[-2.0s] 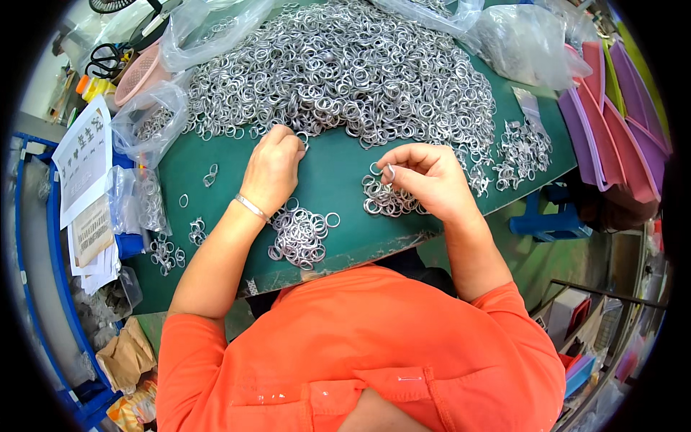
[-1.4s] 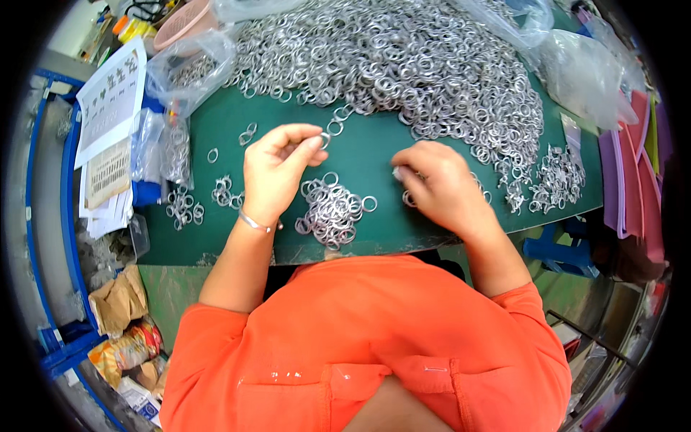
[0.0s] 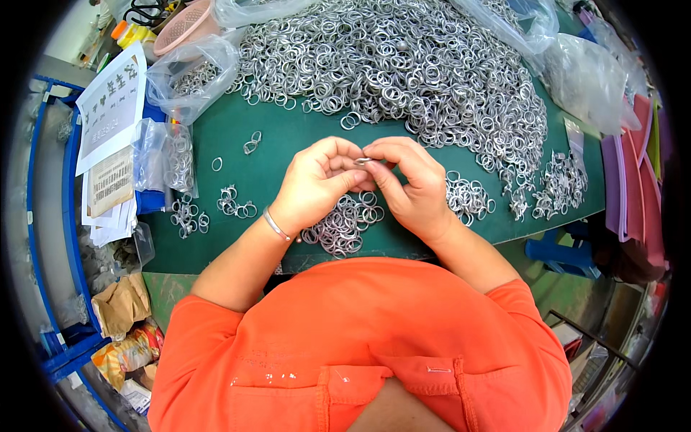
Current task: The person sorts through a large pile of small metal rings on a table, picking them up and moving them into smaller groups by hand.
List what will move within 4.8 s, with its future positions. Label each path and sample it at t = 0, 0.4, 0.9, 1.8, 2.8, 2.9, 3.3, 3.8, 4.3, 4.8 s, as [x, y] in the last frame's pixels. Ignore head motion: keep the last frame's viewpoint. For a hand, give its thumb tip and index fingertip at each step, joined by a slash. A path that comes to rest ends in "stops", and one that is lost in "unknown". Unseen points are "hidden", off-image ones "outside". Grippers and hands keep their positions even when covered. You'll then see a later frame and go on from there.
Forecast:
silver metal ring: [363, 161] [382, 163] hidden hidden hidden hidden hidden hidden hidden hidden
silver metal ring: [349, 122] [355, 121] [374, 159] [367, 165] hidden hidden hidden hidden hidden hidden
silver metal ring: hidden hidden hidden hidden [335, 112] [338, 118] [361, 151] [382, 161] [442, 172] hidden
silver metal ring: hidden hidden hidden hidden hidden hidden hidden [330, 146] [370, 169] [447, 167]
left hand: [362, 169]/[365, 158] [350, 128]/[350, 123] [365, 168]/[366, 159] [367, 171]/[367, 151] [333, 114]/[327, 103] [331, 123]/[327, 115] [359, 156]/[355, 137] [330, 151]/[327, 136] [360, 170]/[362, 148] [311, 123]/[315, 113]
right hand: [371, 165]/[370, 154] [390, 164]/[393, 149] [398, 167]/[399, 154] [377, 173]/[380, 163] [364, 191]/[356, 185] [366, 182]/[360, 174] [370, 156]/[368, 146] [380, 158]/[371, 150] [464, 179]/[449, 167] [451, 163]/[444, 152]

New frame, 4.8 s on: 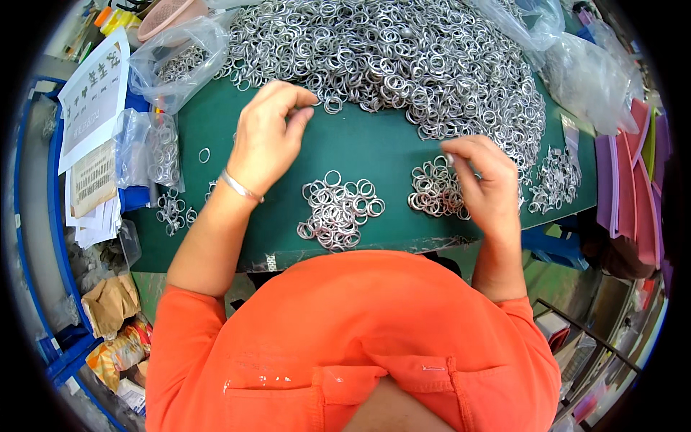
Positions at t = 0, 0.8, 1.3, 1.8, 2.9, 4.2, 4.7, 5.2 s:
silver metal ring: [315, 102] [359, 142] [371, 152] [437, 152] hidden hidden hidden hidden
silver ring with prongs: hidden hidden [347, 139] [365, 136] [375, 165] [326, 143] [224, 162] hidden
left hand: [305, 111]/[309, 100] [353, 146]/[351, 133] [362, 156]/[358, 131] [354, 144]/[360, 135] [368, 169]/[362, 152] [314, 147]/[312, 140] [217, 163]/[218, 155] [242, 202]/[219, 168]
right hand: [452, 155]/[446, 144] [368, 152]/[366, 138] [374, 149]/[371, 140] [441, 151]/[436, 143] [374, 163]/[364, 161] [374, 163]/[361, 153] [382, 163]/[370, 155] [382, 163]/[370, 154]

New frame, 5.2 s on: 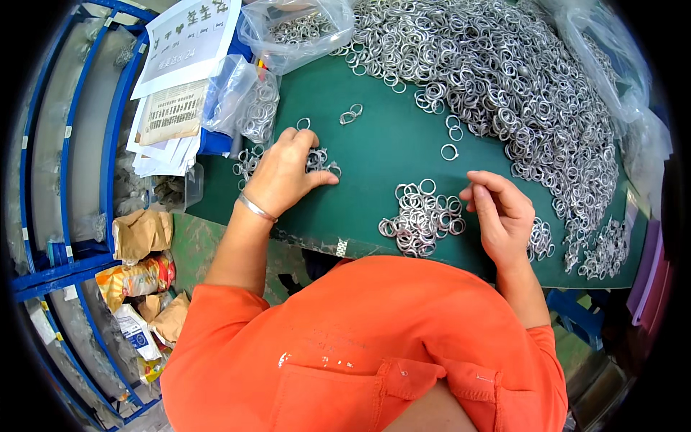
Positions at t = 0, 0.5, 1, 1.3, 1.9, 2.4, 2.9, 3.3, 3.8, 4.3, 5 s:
silver ring with gem setting: [356, 110] [356, 110] [356, 110] [356, 108] [333, 104] [365, 111] [329, 101] [436, 164] [459, 185] [466, 181] [469, 179]
left hand: [328, 179]/[315, 140] [301, 121]/[298, 109] [309, 110]/[303, 98] [351, 117]/[349, 105] [336, 105]/[335, 99] [356, 106]/[368, 105] [330, 99]/[331, 93] [425, 157]/[429, 160] [450, 174]/[453, 177] [448, 162]/[453, 170] [450, 170]/[451, 173]
right hand: [476, 187]/[468, 175] [477, 186]/[469, 174] [476, 186]/[469, 174] [475, 184]/[469, 175] [475, 185]/[467, 174] [475, 186]/[467, 174] [474, 185]/[467, 175] [457, 195]/[469, 170] [458, 195]/[475, 175] [463, 190]/[482, 171] [466, 188]/[481, 174]

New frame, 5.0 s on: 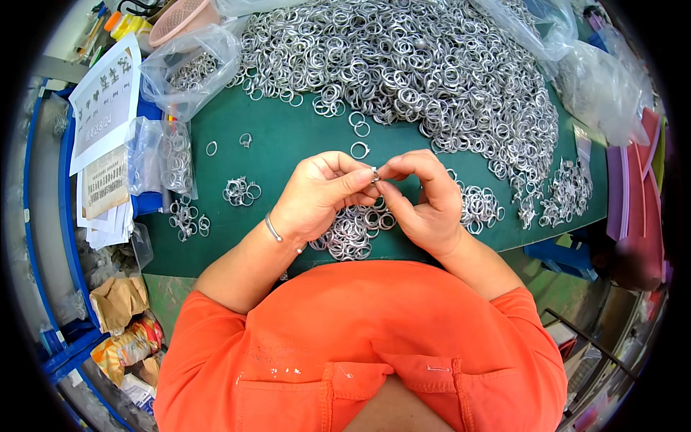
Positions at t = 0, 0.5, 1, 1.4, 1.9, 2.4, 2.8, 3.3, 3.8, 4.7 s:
silver ring with gem setting: [375, 175] [376, 179] [257, 54] hidden hidden hidden hidden hidden hidden hidden
small clump of silver rings: hidden hidden hidden hidden hidden hidden hidden [411, 112] [385, 143] [393, 143]
left hand: [361, 169]/[364, 171] [372, 182]/[376, 167] [240, 56]/[245, 55] [159, 5]/[165, 1] [308, 117]/[301, 102] [341, 136]/[348, 129] [357, 150]/[358, 132] [352, 146]/[350, 131] [351, 152]/[348, 139] [356, 155]/[352, 146]
right hand: [383, 182]/[390, 165] [386, 184]/[390, 172] [392, 181]/[394, 173] [394, 178]/[395, 171] [327, 419]/[319, 416] outside [430, 408]/[419, 422] [417, 111]/[416, 100] [405, 141]/[397, 133] [389, 53]/[376, 36]

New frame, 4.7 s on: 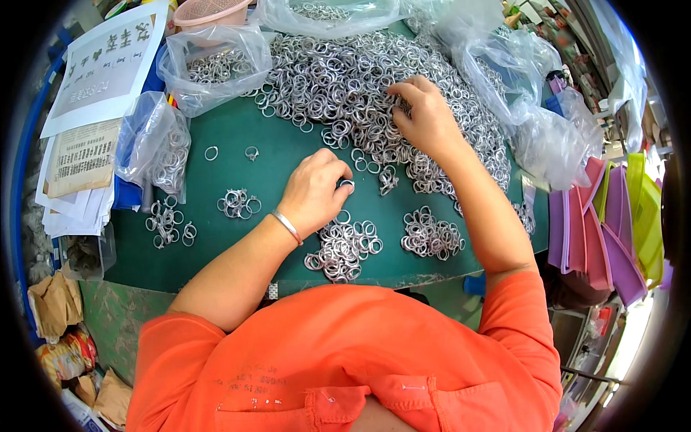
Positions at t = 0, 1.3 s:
silver metal ring: [347, 186] [388, 202]
left hand: [347, 187]/[346, 178] [371, 205]/[373, 199]
right hand: [395, 105]/[389, 88] [385, 206]/[410, 180]

